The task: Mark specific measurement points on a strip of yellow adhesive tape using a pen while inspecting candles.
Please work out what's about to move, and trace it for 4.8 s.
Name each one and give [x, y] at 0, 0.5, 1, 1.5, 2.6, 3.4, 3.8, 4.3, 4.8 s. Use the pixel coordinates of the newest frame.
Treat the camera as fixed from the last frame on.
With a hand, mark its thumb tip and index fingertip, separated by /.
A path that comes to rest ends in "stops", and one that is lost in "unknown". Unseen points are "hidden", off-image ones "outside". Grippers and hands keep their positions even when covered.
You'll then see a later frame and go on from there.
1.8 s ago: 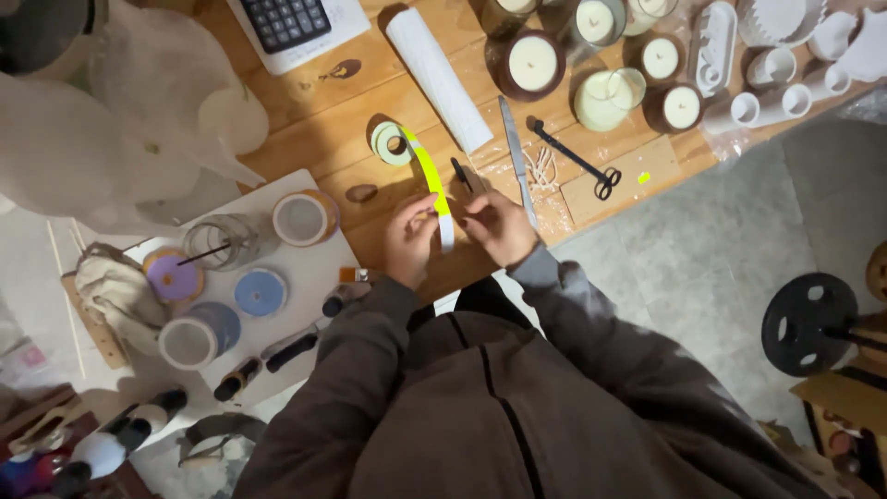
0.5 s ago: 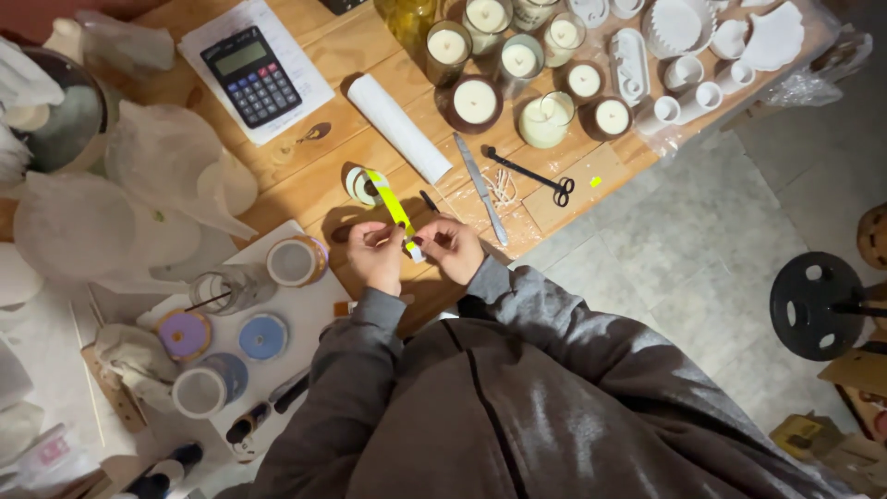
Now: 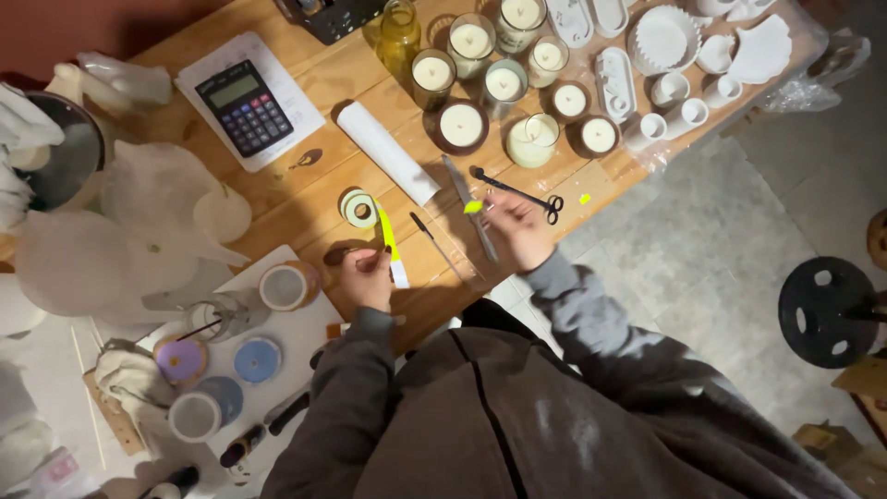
pen with black cap: [428, 237] [428, 237] [428, 237] [428, 237] [428, 237] [428, 237] [428, 237] [428, 237] [415, 256]
white candle in plain clear glass: [520, 19] [518, 7] outside [482, 137] [441, 167] outside [490, 38] [506, 46] hidden
left hand: [386, 253]/[372, 253] [362, 245]/[337, 246] [402, 202]/[368, 184] [505, 186]/[458, 119] [430, 200]/[455, 155] [378, 229]/[348, 201] [360, 307]/[344, 292] [406, 287]/[397, 270] [389, 286]/[386, 281]
right hand: [490, 213]/[484, 204] [526, 31]/outside [524, 20]/outside [533, 173]/[589, 3] [514, 287]/[591, 25] [507, 30]/outside [484, 58]/outside [531, 88]/[533, 77] [427, 288]/[440, 284]

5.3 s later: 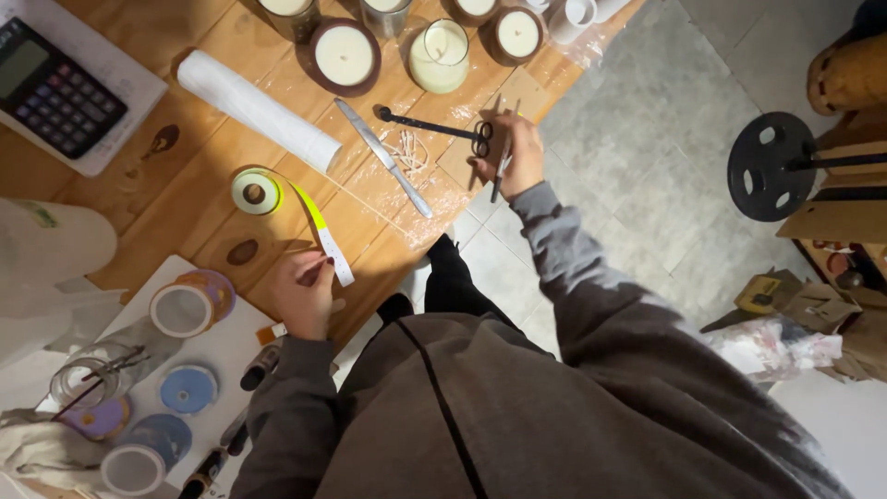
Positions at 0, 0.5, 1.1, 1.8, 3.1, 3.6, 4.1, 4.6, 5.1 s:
roll of yellow label tape: [258, 193] [263, 190] [244, 199] [238, 199] [237, 190] [243, 192] stops
pen with black cap: [500, 169] [469, 233] [388, 273] [416, 219] [383, 238] [381, 241] [397, 248] [387, 250] [388, 249]
left hand: [330, 262]/[319, 255] [332, 262]/[318, 257] [354, 251]/[341, 227] [359, 252]/[321, 221] stops
right hand: [482, 155]/[498, 124] [446, 212]/[452, 201] [374, 245]/[374, 245] [390, 225]/[375, 218] [350, 234]/[354, 228] [348, 233]/[352, 227] [361, 242]/[365, 236] [355, 242]/[358, 236] [356, 240]/[357, 235]

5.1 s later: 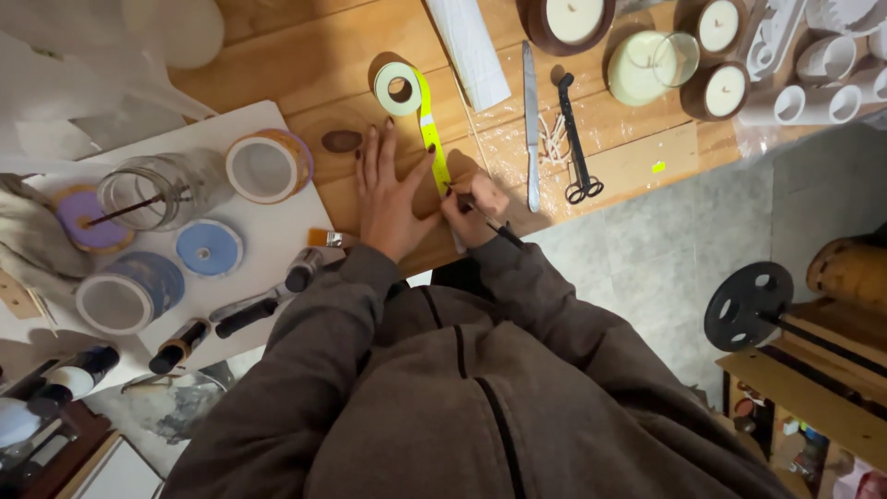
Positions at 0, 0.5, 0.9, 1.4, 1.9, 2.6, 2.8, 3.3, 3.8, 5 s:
roll of yellow label tape: [399, 89] [399, 90] [401, 91] [400, 90] [399, 90] [393, 79] [398, 90] [411, 89] [423, 80] [428, 80]
pen with black cap: [492, 225] [492, 224] [492, 231] [490, 232] [490, 232] [460, 160] [474, 133] stops
pale green candle in glass: [650, 67] [650, 67] [650, 67] [650, 67] [650, 67] [650, 67] [650, 67] [650, 67] [650, 67] [722, 98]
left hand: [442, 210]/[434, 155] [443, 212]/[434, 154] [445, 211]/[435, 154] [444, 207]/[435, 151] [444, 208]/[434, 153] [445, 210]/[436, 164] [443, 200]/[433, 163] [448, 159]/[443, 156] [446, 164]/[450, 167] [666, 173]/[680, 80]
right hand: [448, 194]/[456, 191] [449, 195]/[458, 191] [450, 201]/[457, 198] [450, 200]/[458, 198] [452, 199]/[460, 198] [470, 212]/[479, 194] [488, 185]/[501, 172] [465, 210]/[461, 199] [471, 190]/[477, 175] [691, 113]/[859, 40]

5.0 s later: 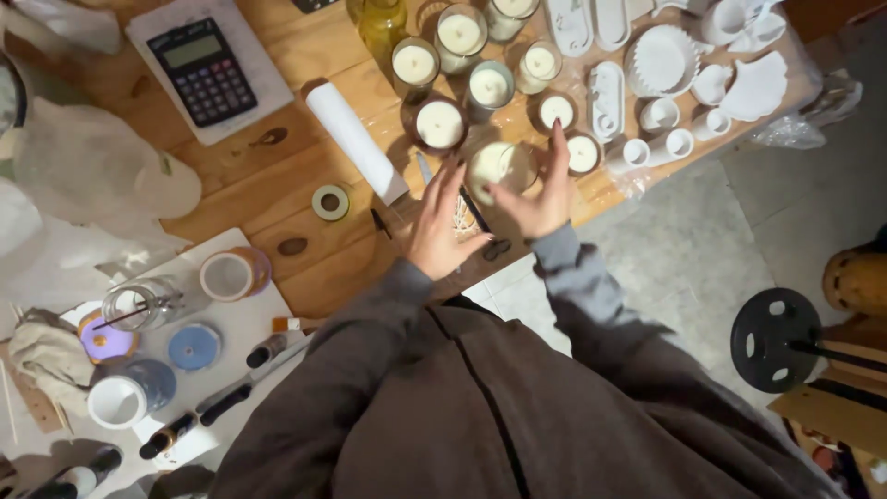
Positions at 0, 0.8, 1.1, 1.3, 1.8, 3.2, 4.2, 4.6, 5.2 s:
roll of yellow label tape: [330, 202] [330, 202] [330, 202] [330, 202] [330, 202] [306, 203] [288, 214] stops
pale green candle in glass: [502, 171] [433, 212] [439, 242] [455, 249] [532, 143] [495, 152] stops
silver candle cup with gold dots: [486, 90] [486, 90] [486, 90] [486, 90] [486, 90] [486, 90] [466, 112] [336, 194] [300, 234]
left hand: [484, 226]/[458, 167] [395, 219]/[422, 207] [408, 260]/[440, 233] [465, 294]/[439, 222] [350, 226]/[345, 222] [343, 245]/[347, 247] [397, 207]/[362, 159] [336, 235]/[346, 183] [268, 249]/[341, 212]
right hand: [491, 183]/[563, 119] [439, 260]/[462, 255] [422, 300]/[521, 191] [453, 288]/[477, 197] [514, 147]/[548, 126] [353, 264]/[352, 261] [448, 139]/[506, 38] [463, 240]/[478, 208] [326, 311]/[343, 311]

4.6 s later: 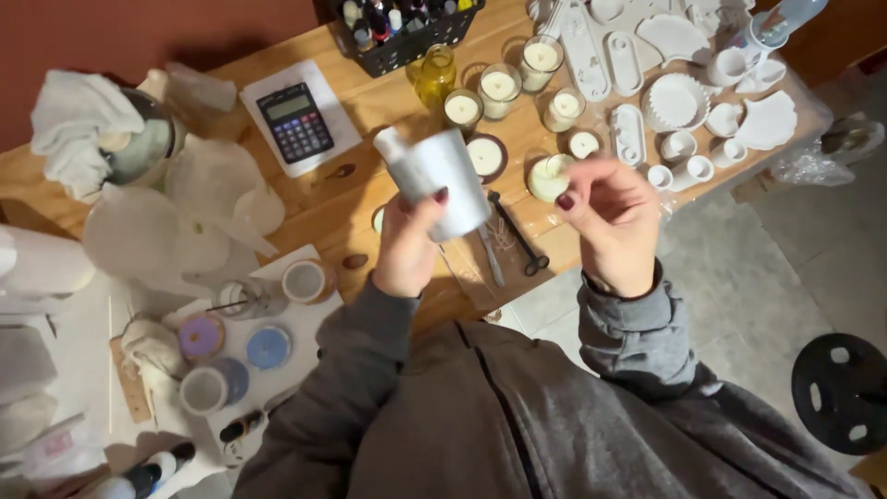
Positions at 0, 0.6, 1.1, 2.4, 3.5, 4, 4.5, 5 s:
roll of yellow label tape: [380, 219] [380, 219] [380, 219] [392, 223] [394, 212] [416, 230] stops
silver candle cup with gold dots: [441, 184] [423, 208] [451, 210] [543, 120] stops
glass candle with "Celebra" lettering: [499, 89] [499, 89] [499, 89] [499, 89] [499, 89] [508, 82] [518, 86] [449, 170]
left hand: [446, 209]/[450, 175] [409, 204]/[453, 188] [454, 221]/[469, 192] [432, 239]/[424, 242] [416, 235]/[415, 238] [416, 223]/[404, 219] [490, 165]/[451, 110] [439, 183]/[455, 162]
right hand: [551, 206]/[562, 182] [443, 259]/[460, 254] [494, 277]/[557, 117] [540, 138]/[557, 93] [438, 239]/[439, 231] [509, 111]/[513, 29] [521, 130]/[528, 15] [533, 224]/[539, 219]

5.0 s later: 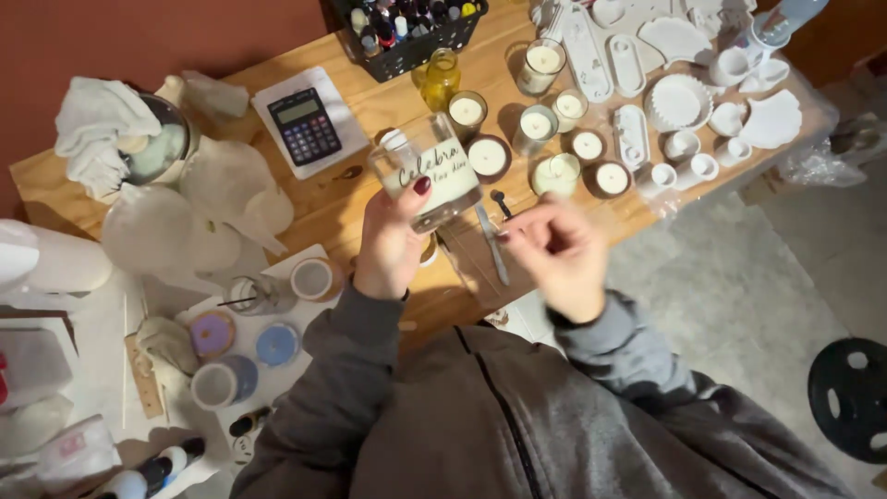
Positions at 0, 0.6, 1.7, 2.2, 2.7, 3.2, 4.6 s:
roll of yellow label tape: [428, 249] [428, 249] [428, 249] [428, 249] [408, 225] [413, 231] [404, 233]
pen with black cap: [441, 236] [441, 236] [441, 236] [441, 236] [441, 236] [441, 236] [457, 271]
black wick trimmer scissors: [502, 205] [502, 205] [502, 205] [502, 205] [502, 205] [539, 233] [524, 242]
glass candle with "Celebra" lettering: [427, 173] [450, 204] [506, 77] [503, 85] hidden hidden hidden
left hand: [418, 187]/[436, 165] [430, 216]/[464, 191] [386, 238]/[368, 220] [395, 261]/[391, 249] [438, 268]/[437, 262] [439, 272]/[440, 267] [440, 303]/[430, 300]
right hand: [513, 227]/[518, 222] [466, 253]/[535, 228] [505, 92]/[508, 40] [510, 100]/[519, 60] [482, 297]/[499, 288] [538, 286]/[563, 266] [480, 308]/[490, 306]

